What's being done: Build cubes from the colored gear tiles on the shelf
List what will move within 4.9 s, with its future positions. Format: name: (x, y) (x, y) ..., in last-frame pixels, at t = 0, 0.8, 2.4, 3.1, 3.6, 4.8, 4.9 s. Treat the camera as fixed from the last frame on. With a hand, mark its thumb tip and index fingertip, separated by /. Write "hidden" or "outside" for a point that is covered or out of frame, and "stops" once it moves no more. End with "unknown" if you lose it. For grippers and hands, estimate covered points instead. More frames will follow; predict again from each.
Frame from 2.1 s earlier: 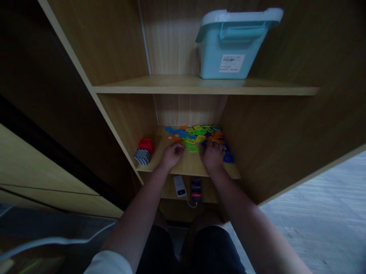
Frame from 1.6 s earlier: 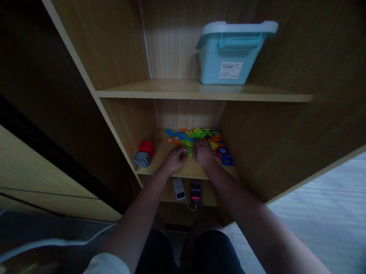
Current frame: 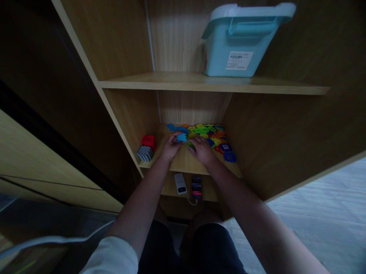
light blue gear tile: (182, 138) (183, 138) (187, 147) stops
light blue gear tile: (182, 130) (182, 130) (182, 130) (182, 130) (187, 129) (191, 139) (193, 139)
left hand: (184, 143)/(181, 135) (185, 143)/(180, 133) (184, 142)/(186, 141) (187, 139)/(188, 137) stops
right hand: (189, 147)/(188, 141) (191, 144)/(192, 143) (190, 147)/(191, 149) (190, 147)/(191, 149) (190, 146)/(191, 150) (191, 144)/(192, 143) (193, 143)/(195, 142)

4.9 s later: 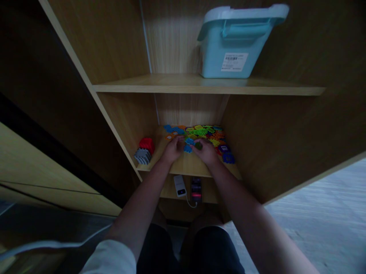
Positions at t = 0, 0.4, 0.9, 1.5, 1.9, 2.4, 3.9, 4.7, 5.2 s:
left hand: (184, 146)/(186, 140) (188, 152)/(187, 146) (185, 146)/(187, 139) (179, 150)/(187, 148) (183, 151)/(187, 150) (180, 150)/(186, 149) (181, 151)/(187, 149) (182, 150)/(186, 149) (181, 151)/(184, 145)

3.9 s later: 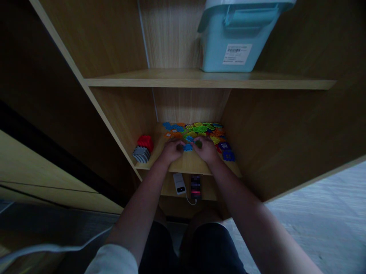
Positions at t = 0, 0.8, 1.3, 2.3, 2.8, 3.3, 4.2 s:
left hand: (180, 149)/(186, 147) (181, 148)/(185, 147) (180, 149)/(184, 143) (181, 149)/(184, 145) (180, 149)/(184, 145) (178, 141)/(181, 136) (181, 139)/(183, 135)

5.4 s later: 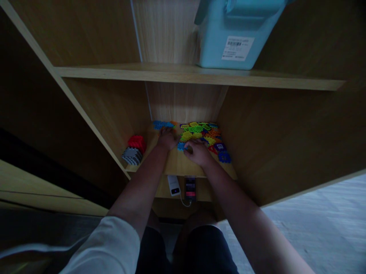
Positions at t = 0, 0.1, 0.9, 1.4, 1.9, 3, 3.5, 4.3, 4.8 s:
light blue gear tile: hidden hidden (169, 127) (174, 134) (173, 137) (184, 140) (185, 139) (181, 145) (181, 144)
left hand: (180, 137)/(176, 134) (179, 137)/(175, 135) (176, 133)/(175, 131) (170, 138)/(174, 134) (172, 139)/(177, 136) (184, 146)/(188, 142) (182, 146)/(186, 140) (176, 152)/(179, 142) (177, 151)/(179, 142)

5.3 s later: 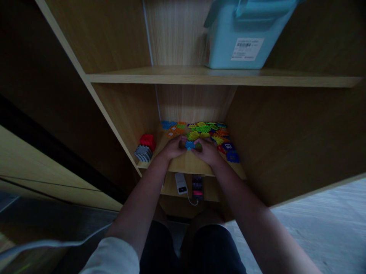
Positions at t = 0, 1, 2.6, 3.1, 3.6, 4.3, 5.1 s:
light blue gear tile: (166, 126) (166, 126) hidden (169, 130) (187, 129) (196, 138) (194, 137)
left hand: (185, 150)/(188, 140) (177, 135)/(175, 134) unknown
right hand: (193, 149)/(194, 145) (192, 146)/(194, 143) (194, 144)/(195, 146) (194, 143)/(195, 145) (194, 143)/(196, 135) (198, 140)/(195, 138) (198, 140)/(196, 139)

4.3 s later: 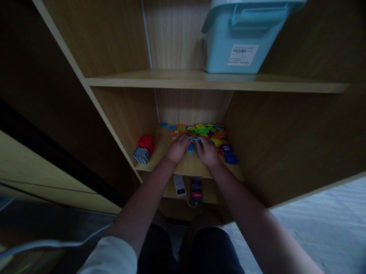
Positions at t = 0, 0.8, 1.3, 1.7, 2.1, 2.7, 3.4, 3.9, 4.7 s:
light blue gear tile: (194, 140) (192, 140) (192, 141) (193, 142) (192, 141) (192, 141) (189, 142) (189, 146) (188, 146)
left hand: (191, 142)/(192, 140) (190, 142)/(191, 139) (189, 142)/(191, 141) (190, 144)/(192, 142) (187, 141)/(189, 140) (189, 142)/(190, 141) (184, 146)/(189, 137) (183, 151)/(185, 140) (184, 151)/(187, 142)
right hand: (196, 142)/(194, 141) (197, 142)/(194, 142) (194, 143)/(193, 140) (196, 144)/(194, 142) (193, 144)/(193, 141) (194, 143)/(192, 140) (192, 145)/(191, 144) (192, 149)/(193, 144) (192, 151)/(192, 145)

